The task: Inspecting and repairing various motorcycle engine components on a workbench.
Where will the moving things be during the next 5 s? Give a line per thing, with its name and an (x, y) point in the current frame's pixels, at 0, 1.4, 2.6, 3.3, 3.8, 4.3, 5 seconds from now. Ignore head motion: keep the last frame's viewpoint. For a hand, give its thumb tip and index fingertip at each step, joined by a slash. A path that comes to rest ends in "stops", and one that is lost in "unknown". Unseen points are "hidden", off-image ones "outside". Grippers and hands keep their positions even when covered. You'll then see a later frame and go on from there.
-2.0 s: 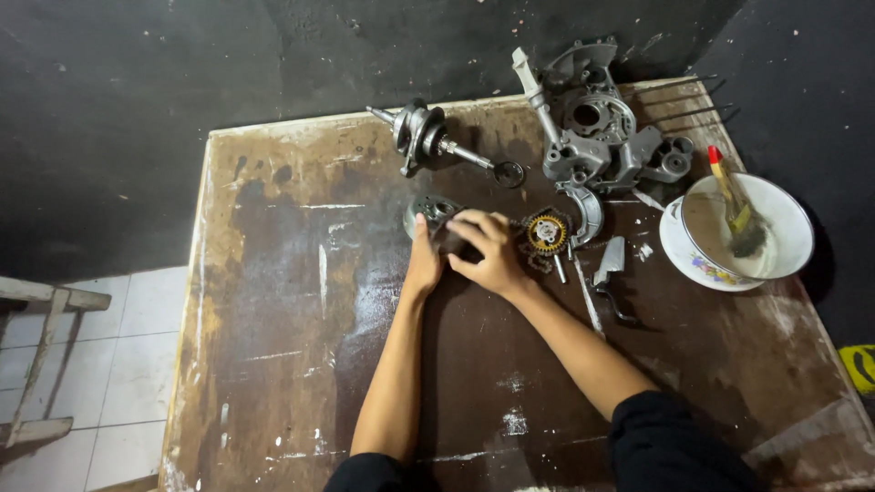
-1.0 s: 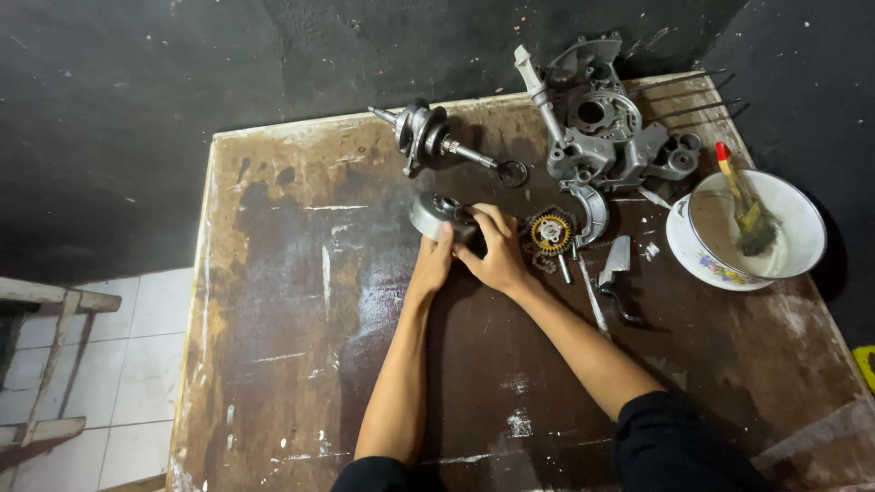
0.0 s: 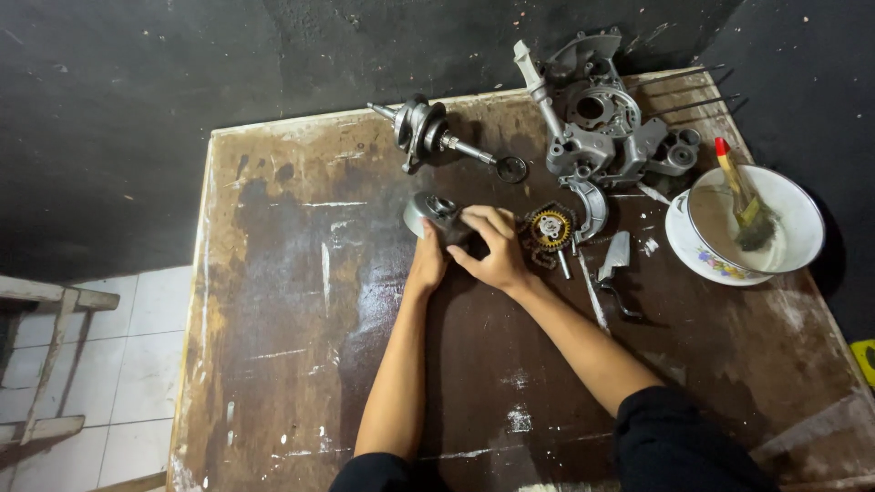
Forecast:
left hand: (420, 220)/(452, 219) (398, 220)/(445, 208) (400, 220)/(452, 213) (399, 220)/(453, 213) (400, 218)/(451, 210) (406, 217)/(458, 219) (399, 217)/(449, 214)
right hand: (453, 248)/(462, 216) (452, 251)/(462, 220) (455, 256)/(454, 233) (453, 254)/(455, 222) stops

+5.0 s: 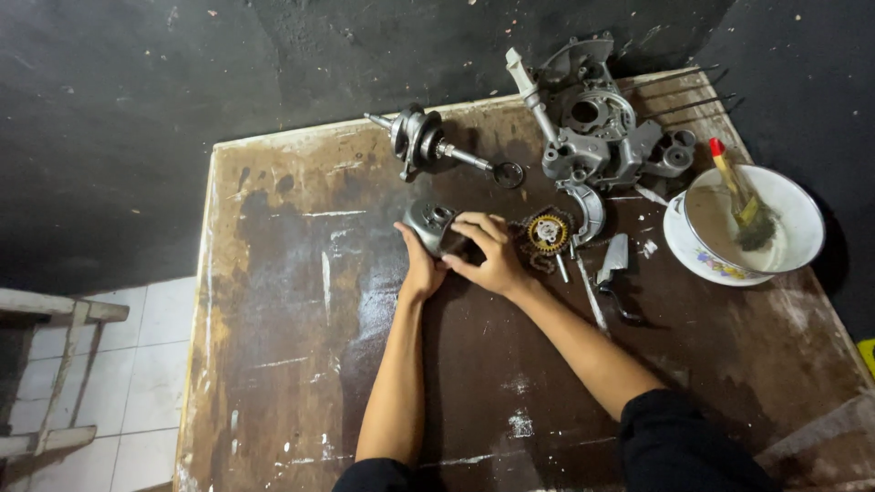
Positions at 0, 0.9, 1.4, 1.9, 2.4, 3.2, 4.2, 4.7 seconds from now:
left hand: (399, 226)/(449, 222) (407, 228)/(435, 213) (399, 232)/(430, 215) (402, 230)/(444, 218) (406, 236)/(434, 223) (419, 229)/(452, 227) (415, 232)/(448, 225) (409, 231)/(447, 226)

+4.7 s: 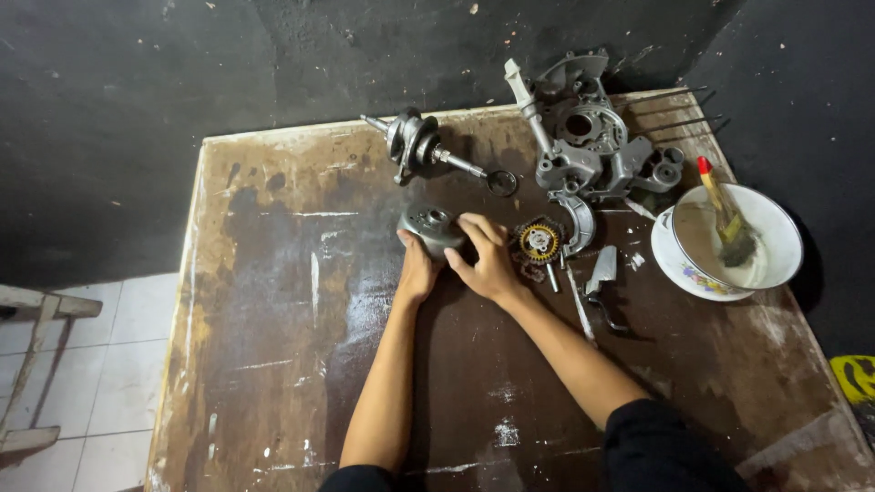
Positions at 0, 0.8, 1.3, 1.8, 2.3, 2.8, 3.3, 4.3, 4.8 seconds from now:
left hand: (403, 231)/(440, 228) (400, 231)/(435, 222) (393, 232)/(432, 221) (398, 231)/(436, 225) (421, 234)/(446, 232) (406, 230)/(435, 223) (408, 235)/(433, 223) (391, 230)/(426, 217) (394, 231)/(431, 220)

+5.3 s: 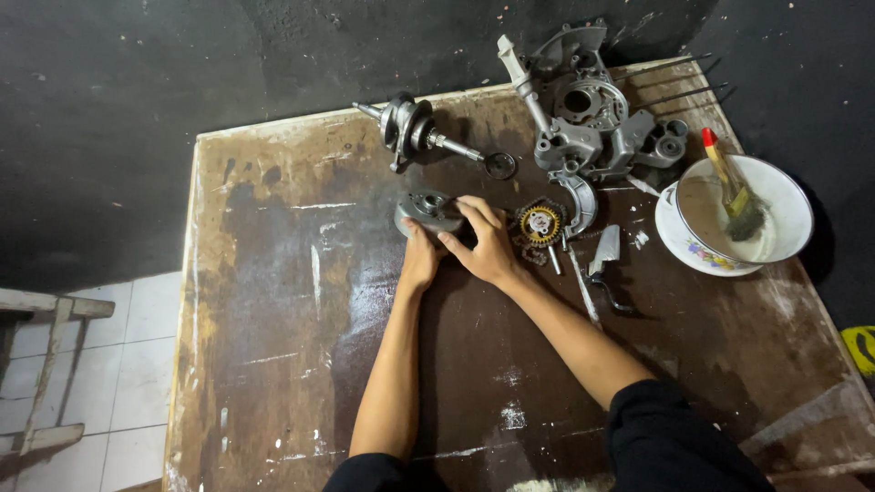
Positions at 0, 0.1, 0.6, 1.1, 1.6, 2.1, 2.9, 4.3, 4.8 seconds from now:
left hand: (408, 220)/(441, 213) (408, 221)/(438, 208) (396, 218)/(435, 208) (395, 219)/(434, 205) (388, 219)/(436, 213) (392, 215)/(441, 211) (397, 214)/(444, 208) (380, 215)/(431, 206) (407, 221)/(449, 220)
right hand: (442, 235)/(458, 202) (443, 244)/(447, 214) (446, 238)/(454, 205) (445, 247)/(455, 209) (445, 249)/(454, 221) (443, 246)/(456, 214) (445, 256)/(448, 226) (442, 244)/(453, 208) (445, 244)/(450, 221)

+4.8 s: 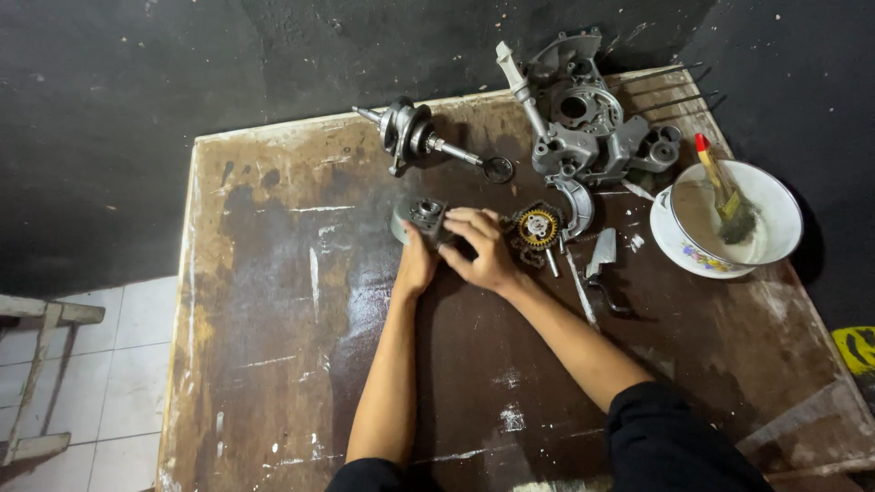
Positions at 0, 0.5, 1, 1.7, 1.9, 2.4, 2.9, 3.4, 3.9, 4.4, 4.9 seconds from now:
left hand: (404, 224)/(445, 224) (389, 218)/(438, 212) (390, 219)/(442, 219) (415, 221)/(437, 215) (406, 222)/(441, 215) (387, 219)/(432, 209) (389, 218)/(440, 213) (379, 217)/(433, 213) (422, 222)/(443, 218) (394, 221)/(447, 221) (396, 219)/(443, 220)
right hand: (442, 248)/(446, 224) (443, 250)/(448, 219) (443, 267)/(445, 231) (444, 240)/(452, 213) (442, 240)/(453, 213) (438, 267)/(440, 234) (444, 243)/(452, 214) (441, 265)/(440, 233) (443, 239)/(452, 210) (445, 251)/(450, 222) (464, 226)/(458, 213)

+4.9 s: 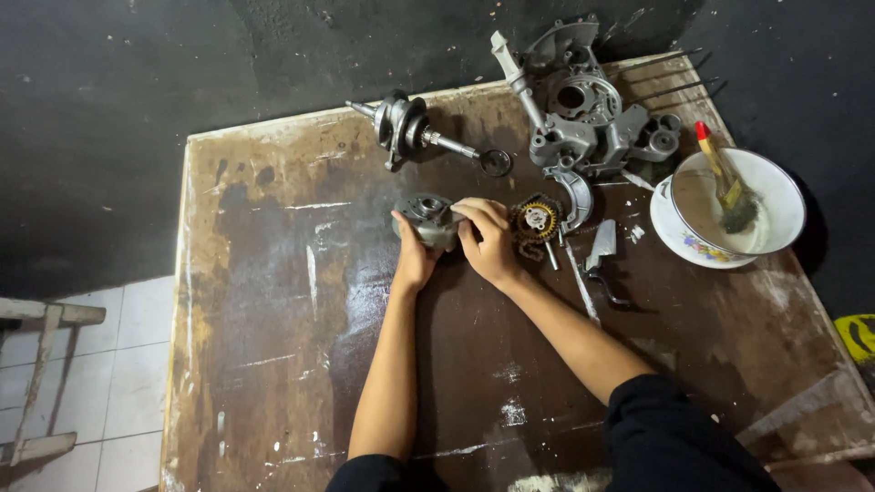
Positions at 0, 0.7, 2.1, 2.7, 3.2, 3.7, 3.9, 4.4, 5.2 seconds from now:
left hand: (394, 214)/(442, 214) (392, 213)/(437, 205) (390, 211)/(435, 203) (387, 212)/(435, 204) (388, 213)/(437, 205) (384, 214)/(431, 212) (429, 222)/(437, 202) (398, 217)/(439, 210) (392, 216)/(437, 207)
right hand: (463, 219)/(456, 207) (448, 238)/(451, 212) (445, 234)/(457, 202) (447, 228)/(452, 205) (445, 241)/(451, 211) (438, 244)/(450, 205) (440, 236)/(454, 202) (447, 240)/(456, 205) (444, 257)/(443, 227)

